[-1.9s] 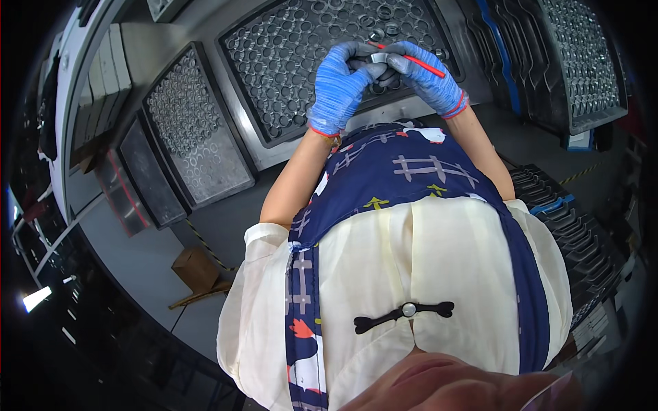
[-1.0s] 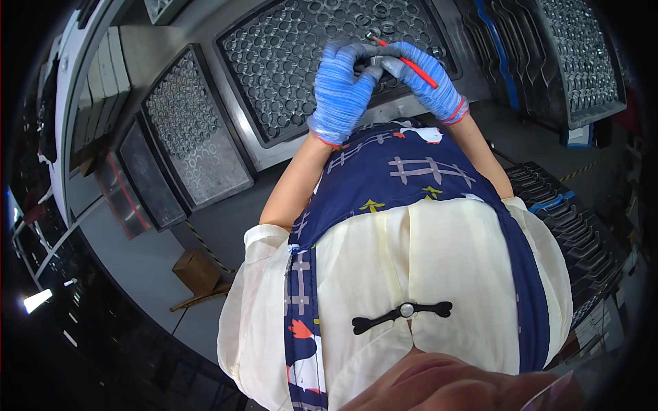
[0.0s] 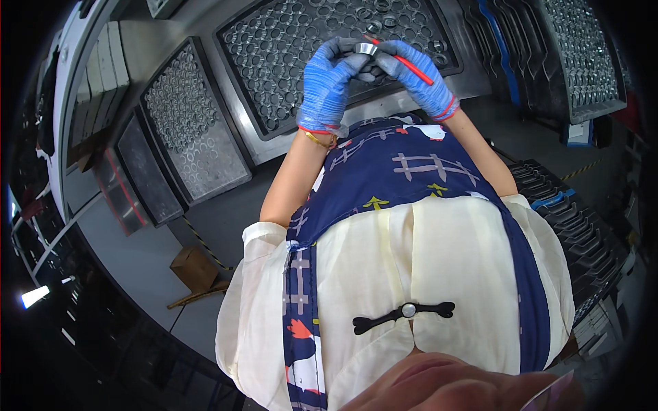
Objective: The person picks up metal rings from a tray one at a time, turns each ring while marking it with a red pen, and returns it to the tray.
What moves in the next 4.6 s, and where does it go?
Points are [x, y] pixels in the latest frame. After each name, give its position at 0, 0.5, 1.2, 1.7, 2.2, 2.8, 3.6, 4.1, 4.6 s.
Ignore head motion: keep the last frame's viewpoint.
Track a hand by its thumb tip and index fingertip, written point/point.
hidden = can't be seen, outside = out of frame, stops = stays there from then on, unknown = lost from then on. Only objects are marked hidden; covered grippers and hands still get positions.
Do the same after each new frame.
red pen: [403, 61] [387, 73] [394, 72] [400, 68] [399, 67] [408, 42] [414, 51] [419, 52] [418, 57]
metal ring: [366, 49] [340, 89] stops
metal ring: hidden hidden hidden hidden [315, 21] [376, 29] [379, 42] [382, 44] [382, 52]
left hand: [361, 56]/[357, 44] [342, 88]/[335, 76] [344, 66]/[330, 36] [340, 75]/[330, 47] [338, 42]/[332, 23] [374, 52]/[376, 38] [380, 59]/[375, 39] [379, 58]/[370, 38] [379, 60]/[369, 39]
right hand: [383, 63]/[373, 51] [368, 75]/[369, 66] [377, 71]/[376, 62] [383, 66]/[382, 58] [382, 66]/[382, 59] [389, 36]/[377, 32] [392, 51]/[380, 43] [395, 52]/[383, 43] [396, 57]/[384, 47]

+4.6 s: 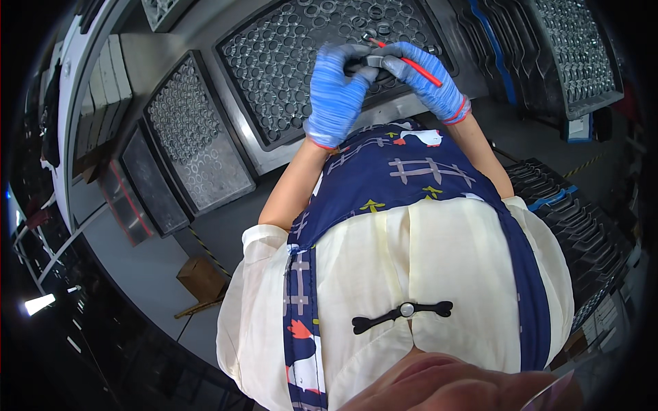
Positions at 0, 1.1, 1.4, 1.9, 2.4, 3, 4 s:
red pen: [410, 63] [401, 65] [415, 62] [426, 64] [407, 46] [406, 56] [402, 60]
metal ring: [372, 62] [365, 51] [350, 88] [352, 94] stops
metal ring: hidden hidden hidden [319, 19] [379, 33] [366, 51] [363, 62]
left hand: [373, 68]/[362, 48] [358, 56]/[357, 48] [352, 85]/[346, 76] [324, 34]/[322, 25] [369, 59]/[372, 49] [368, 63]/[365, 47] [370, 68]/[363, 48]
right hand: [388, 65]/[377, 55] [380, 68]/[374, 54] [394, 58]/[392, 47] [407, 55]/[403, 47] [387, 42]/[376, 40] [380, 52]/[369, 51] [381, 61]/[369, 52]

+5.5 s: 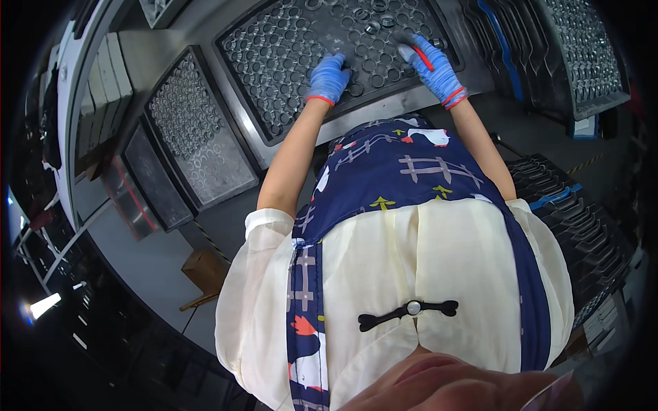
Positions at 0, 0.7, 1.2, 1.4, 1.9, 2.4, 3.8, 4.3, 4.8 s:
red pen: [423, 57] [413, 54] [396, 42] [391, 46] [399, 50] [400, 55] [398, 42] [397, 42] [399, 36]
metal ring: hidden [312, 7] [358, 36] [360, 45] [359, 51] [358, 56] [354, 41] [337, 46] [340, 56]
left hand: [349, 69]/[341, 59] [317, 16]/[315, 10] [361, 47]/[356, 33] [363, 53]/[359, 36] [364, 60]/[357, 44] [367, 62]/[355, 41] [359, 52]/[346, 36] [340, 49]/[330, 40] [319, 23]/[315, 14]
right hand: [402, 52]/[399, 36] [391, 49]/[388, 36] [374, 40]/[362, 36] [366, 49]/[363, 41] [375, 49]/[364, 44] [377, 53]/[365, 47] [375, 46]/[363, 38] [376, 40]/[373, 31] [376, 33]/[375, 26]

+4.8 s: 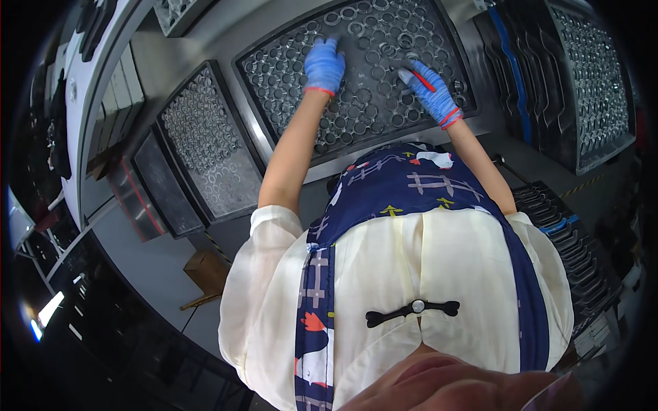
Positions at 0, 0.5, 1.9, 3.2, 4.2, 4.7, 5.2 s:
red pen: [422, 79] [416, 64] [432, 107] [433, 102] [432, 81] [431, 68] [417, 55]
metal ring: hidden [358, 47] [392, 99] [391, 95] [354, 75] hidden hidden
metal ring: hidden hidden hidden hidden hidden [346, 12] [374, 37]
left hand: [341, 53]/[337, 42] [359, 56]/[361, 45] [394, 111]/[385, 87] [394, 104]/[385, 81] [355, 75]/[349, 64] [349, 27]/[349, 14] [370, 51]/[376, 42]
right hand: [401, 76]/[399, 65] [398, 61]/[393, 55] [410, 106]/[394, 92] [411, 102]/[397, 87] [411, 72]/[406, 62] [412, 62]/[409, 53] [400, 51]/[397, 46]

